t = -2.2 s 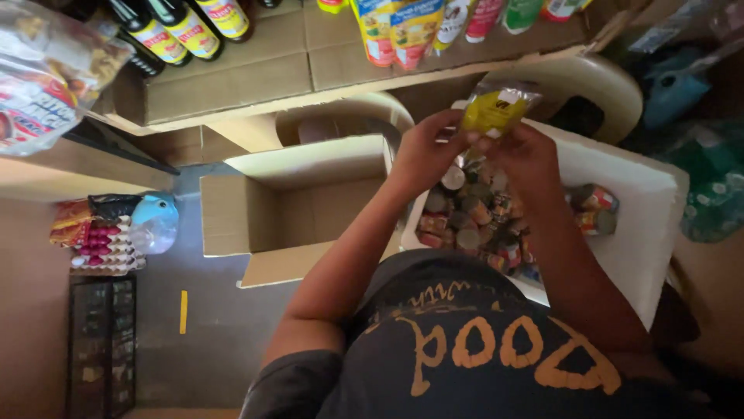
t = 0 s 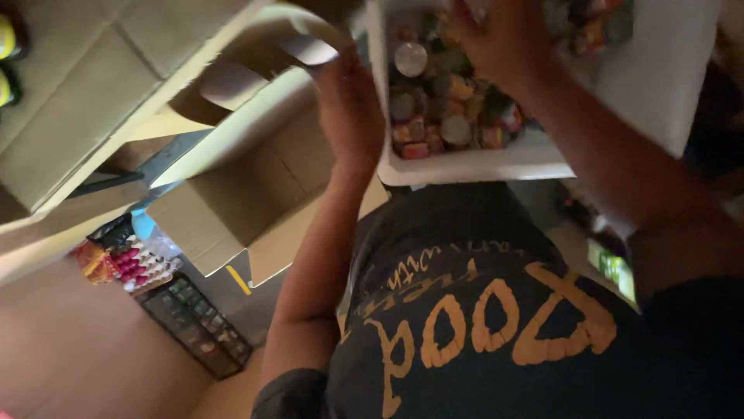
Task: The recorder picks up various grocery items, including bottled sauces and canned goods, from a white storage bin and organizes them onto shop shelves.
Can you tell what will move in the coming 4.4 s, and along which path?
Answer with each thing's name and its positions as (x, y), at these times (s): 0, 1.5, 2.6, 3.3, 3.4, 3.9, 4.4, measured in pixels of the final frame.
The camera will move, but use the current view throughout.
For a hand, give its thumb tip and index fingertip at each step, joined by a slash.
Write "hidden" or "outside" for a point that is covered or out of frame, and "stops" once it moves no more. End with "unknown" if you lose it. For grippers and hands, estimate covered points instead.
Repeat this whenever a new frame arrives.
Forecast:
red Lucky 7 carne norte can: hidden (400, 100) (292, 204) (294, 225) (293, 234) (269, 273) (274, 245)
left hand: (362, 73)/(348, 48) (385, 117)/(382, 79) (278, 234)/(243, 203) (260, 271)/(235, 227) (260, 286)/(237, 248) (236, 308)/(216, 253) (242, 301)/(187, 213)
right hand: (453, 13)/(451, 2) (428, 134)/(424, 51) (343, 191)/(299, 173) (352, 192)/(295, 191) (350, 195)/(297, 192) (319, 276)/(271, 235) (323, 235)/(279, 203)

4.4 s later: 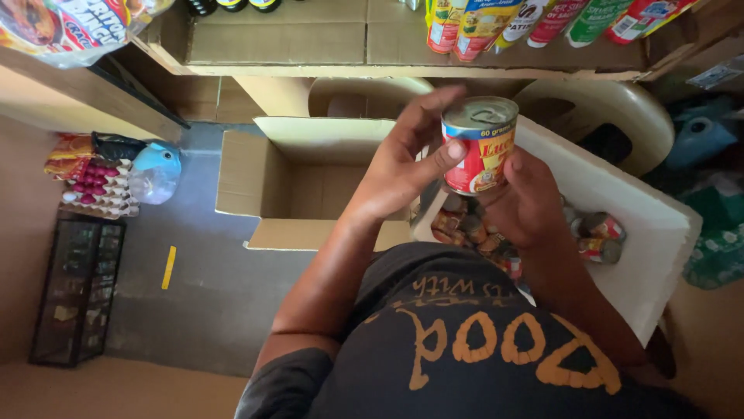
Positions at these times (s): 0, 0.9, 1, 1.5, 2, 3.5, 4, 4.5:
red Lucky 7 carne norte can: (479, 144) (470, 103) (466, 102) (455, 103) (442, 108) outside outside outside
left hand: (461, 149)/(458, 91) (445, 110)/(442, 67) (440, 117)/(436, 67) (417, 115)/(420, 60) (398, 114)/(415, 75) (365, 10)/outside outside outside
right hand: (518, 155)/(474, 138) (494, 122)/(495, 99) (490, 122)/(493, 97) (491, 115)/(498, 99) (485, 118)/(489, 107) (449, 58)/outside outside outside

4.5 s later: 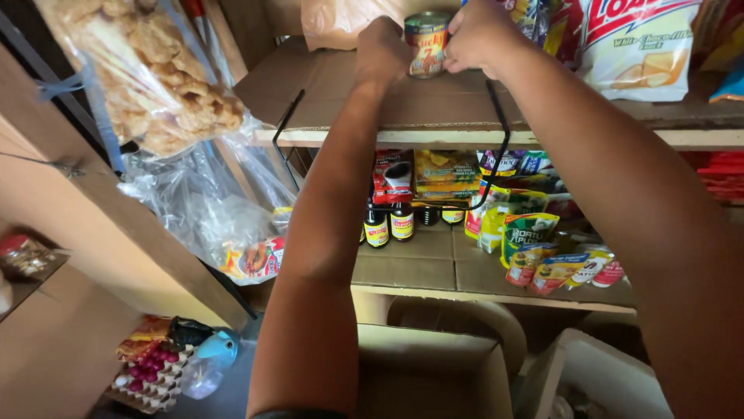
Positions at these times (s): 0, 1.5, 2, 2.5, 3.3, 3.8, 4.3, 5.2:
slim Young's Town sardine can: hidden hidden hidden hidden hidden (616, 406) (625, 389) (581, 358)
left hand: (413, 41)/(398, 29) (421, 65)/(438, 42) (441, 113)/(438, 110) (620, 349)/(618, 338) outside (620, 406)/(597, 375) (619, 377)/(618, 356) (592, 373)/(565, 322)
right hand: (446, 55)/(448, 33) (455, 38)/(452, 37) (496, 143)/(493, 141) unknown

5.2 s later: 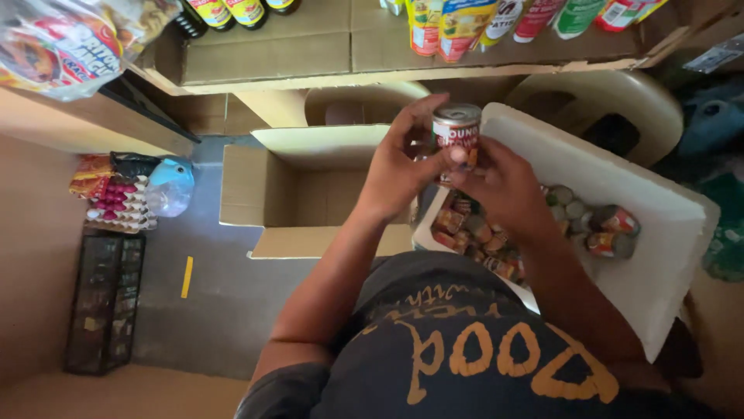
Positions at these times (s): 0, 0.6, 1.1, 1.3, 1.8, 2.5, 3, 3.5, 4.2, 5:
slim Young's Town sardine can: (457, 140) (363, 133) (344, 109) (309, 82) (265, 41) (237, 22) (174, 24) (171, 26) (183, 25) (183, 25)
left hand: (459, 155)/(444, 98) (373, 144)/(369, 89) (362, 125)/(359, 83) (329, 108)/(327, 69) (293, 75)/(286, 53) (270, 56)/(247, 29) (209, 54)/(184, 35) (200, 50)/(182, 37) (279, 100)/(273, 88) (470, 217)/(470, 191)
right hand: (458, 171)/(458, 138) (407, 154)/(398, 126) (384, 137)/(379, 106) (351, 123)/(348, 95) (300, 80)/(299, 58) (269, 51)/(265, 36) (216, 49)/(202, 23) (208, 44)/(194, 15) (296, 96)/(293, 75) (462, 216)/(464, 207)

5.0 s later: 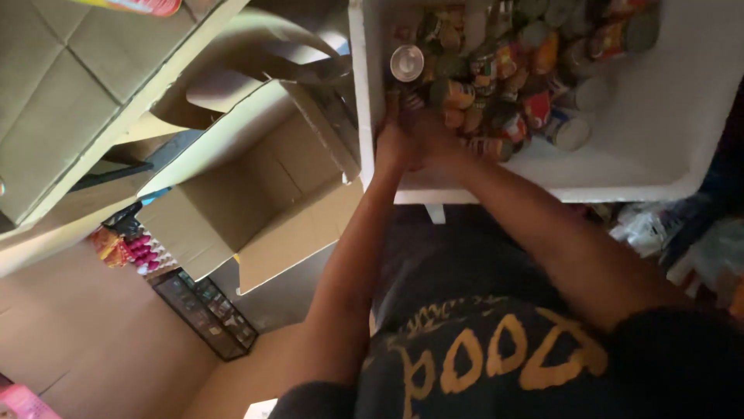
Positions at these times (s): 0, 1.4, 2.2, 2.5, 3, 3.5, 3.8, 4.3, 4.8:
red Lucky 7 can with white sticker: hidden (290, 203) (247, 268) (241, 290) (253, 309) (234, 354) (247, 271) (265, 280) (261, 280)
left hand: (420, 137)/(405, 106) (227, 239)/(201, 171) (202, 327)/(162, 242) (203, 357)/(120, 335) (190, 351)/(145, 314) (234, 385)/(150, 314) (219, 332)/(148, 265) (236, 338)/(209, 233) (237, 354)/(196, 234)
right hand: (409, 149)/(407, 134) (340, 206)/(315, 149) (315, 257)/(265, 219) (312, 242)/(273, 206) (304, 267)/(253, 233) (250, 400)/(194, 269) (297, 244)/(270, 206) (296, 264)/(260, 236) (308, 283)/(259, 224)

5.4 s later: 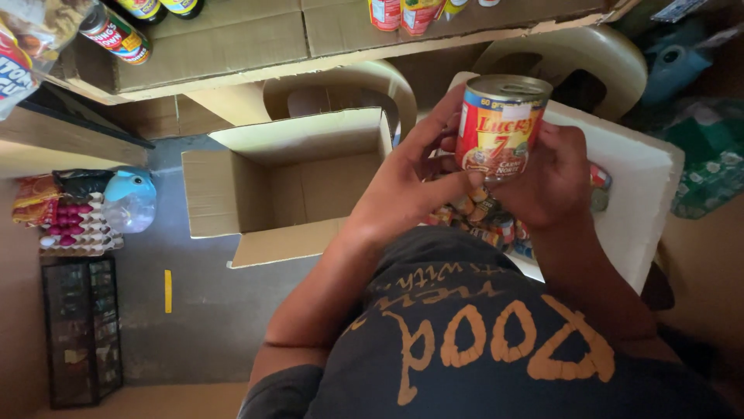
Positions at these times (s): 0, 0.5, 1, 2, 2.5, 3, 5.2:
red Lucky 7 can with white sticker: (501, 128) (513, 131) (521, 138) (517, 154) (501, 111) hidden outside
left hand: (476, 182)/(463, 87) (500, 191)/(470, 91) (523, 202)/(478, 101) (491, 198)/(485, 130) (465, 172)/(454, 84) unknown
right hand: (547, 123)/(485, 103) (558, 111)/(495, 101) (561, 108)/(480, 126) (493, 160)/(466, 141) (564, 109)/(511, 81) unknown

